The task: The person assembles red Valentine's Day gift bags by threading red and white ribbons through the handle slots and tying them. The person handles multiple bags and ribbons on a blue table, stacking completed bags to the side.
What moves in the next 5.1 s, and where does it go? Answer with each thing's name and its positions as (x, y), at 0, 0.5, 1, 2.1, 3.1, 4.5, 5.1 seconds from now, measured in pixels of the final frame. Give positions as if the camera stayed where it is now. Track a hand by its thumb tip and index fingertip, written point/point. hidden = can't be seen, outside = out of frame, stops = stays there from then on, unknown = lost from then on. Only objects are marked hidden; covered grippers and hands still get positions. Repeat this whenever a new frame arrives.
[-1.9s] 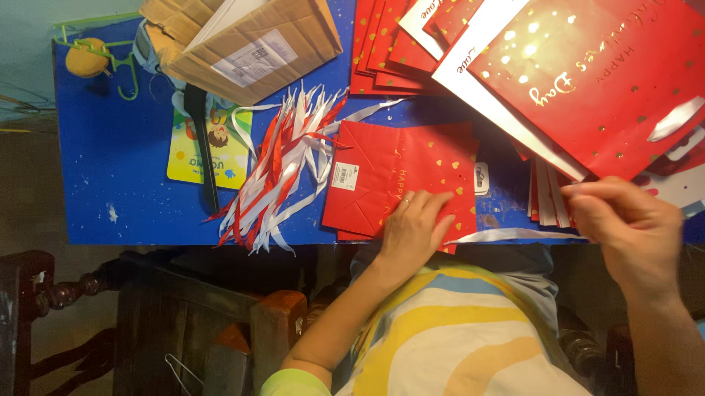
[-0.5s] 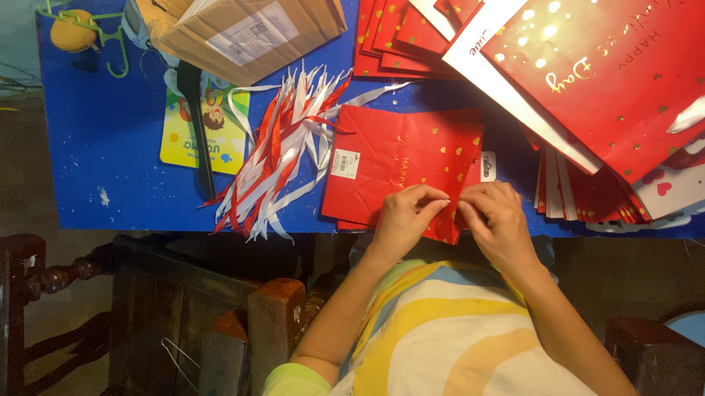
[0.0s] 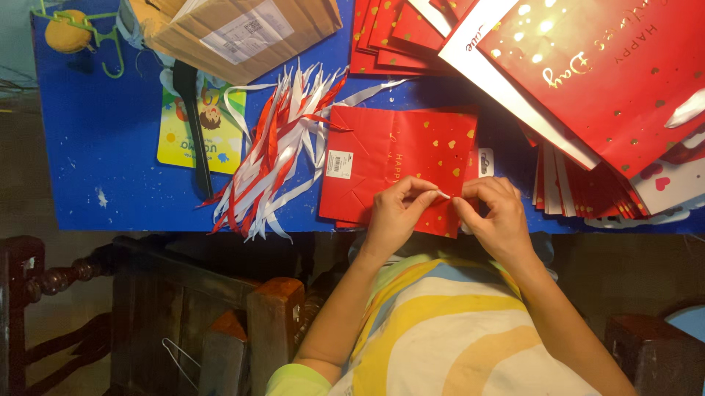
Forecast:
white ribbon: (443, 196) (429, 184) (432, 188) (399, 190) (371, 188) (372, 198) (354, 194)
left hand: (431, 192)/(434, 190) (421, 184)/(422, 169) (434, 190)/(432, 187) (369, 171)/(354, 174) (299, 183)/(297, 181) (296, 205)/(306, 197) (263, 201)/(271, 200)
right hand: (456, 202)/(462, 200) (458, 202)/(463, 201) (459, 201)/(463, 200) (460, 201)/(466, 201) (459, 200)/(465, 201) (450, 194)/(446, 178) (443, 200)/(445, 190)

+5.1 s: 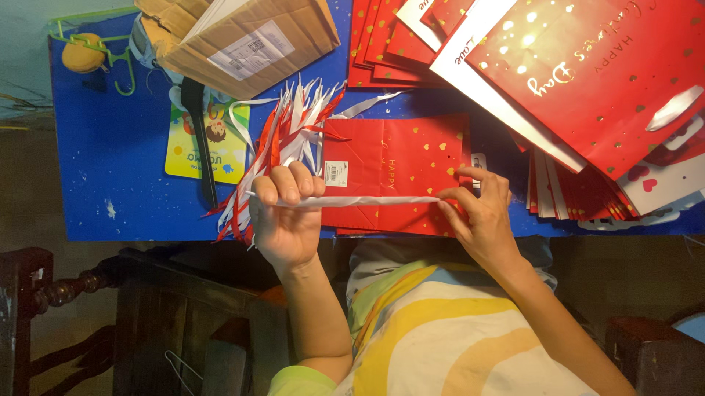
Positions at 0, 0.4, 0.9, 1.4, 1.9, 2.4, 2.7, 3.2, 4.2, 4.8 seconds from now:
small red Valentine's gift bag: (394, 175) (396, 175) (385, 178) (379, 176) (378, 175) (376, 177) (376, 179) (380, 179) (384, 181) (396, 190)
white ribbon: (352, 200) (374, 228) (396, 225) (396, 220) (358, 209) (396, 223) (396, 229) (394, 229) (424, 186) (439, 192)
left hand: (266, 207)/(273, 207) (303, 174)/(320, 194) (425, 165)/(430, 161) (425, 166)/(424, 165) (425, 171)/(421, 171) (423, 180)/(421, 178) (429, 184)/(423, 180) (432, 184)/(429, 186) (411, 163)/(422, 165) (410, 180)/(417, 169)
right hand: (440, 206)/(442, 196) (448, 205)/(458, 183) (457, 195)/(462, 168) (451, 189)/(448, 167) (452, 184)/(451, 159) (440, 188)/(435, 181) (444, 192)/(438, 182) (445, 188)/(449, 184) (521, 178)/(515, 177) (551, 173)/(528, 182)

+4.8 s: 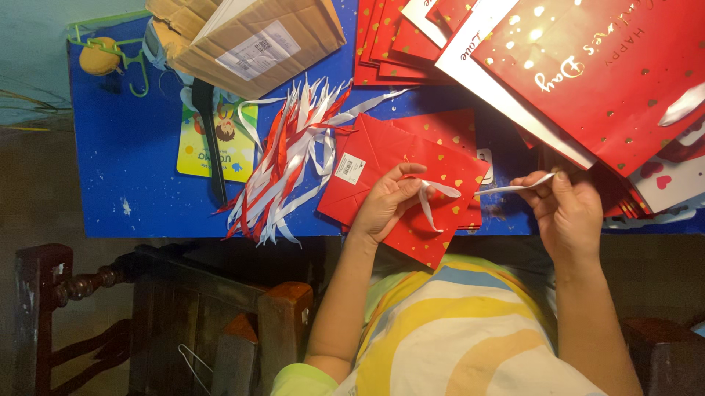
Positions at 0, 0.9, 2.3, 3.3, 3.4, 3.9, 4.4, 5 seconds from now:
small red Valentine's gift bag: (403, 188) (409, 189) (412, 185) (437, 179) (441, 177) (436, 214) (446, 170) (429, 180)
white ribbon: (446, 190) (452, 209) (470, 210) (452, 205) (464, 205) (480, 220) hidden hidden
left hand: (417, 178)/(424, 167) (442, 192)/(451, 187) (451, 210)/(444, 205) (426, 214)/(420, 209) (438, 219)/(431, 214) (388, 242)/(382, 238) (324, 159)/(327, 161) (326, 158)/(318, 162)
right hand: (562, 171)/(538, 180) (570, 182)/(565, 184) (473, 228)/(469, 231) (501, 230)/(495, 195) (515, 209)/(538, 173) (532, 212)/(521, 194) (521, 204)/(544, 168) (515, 206)/(511, 186)

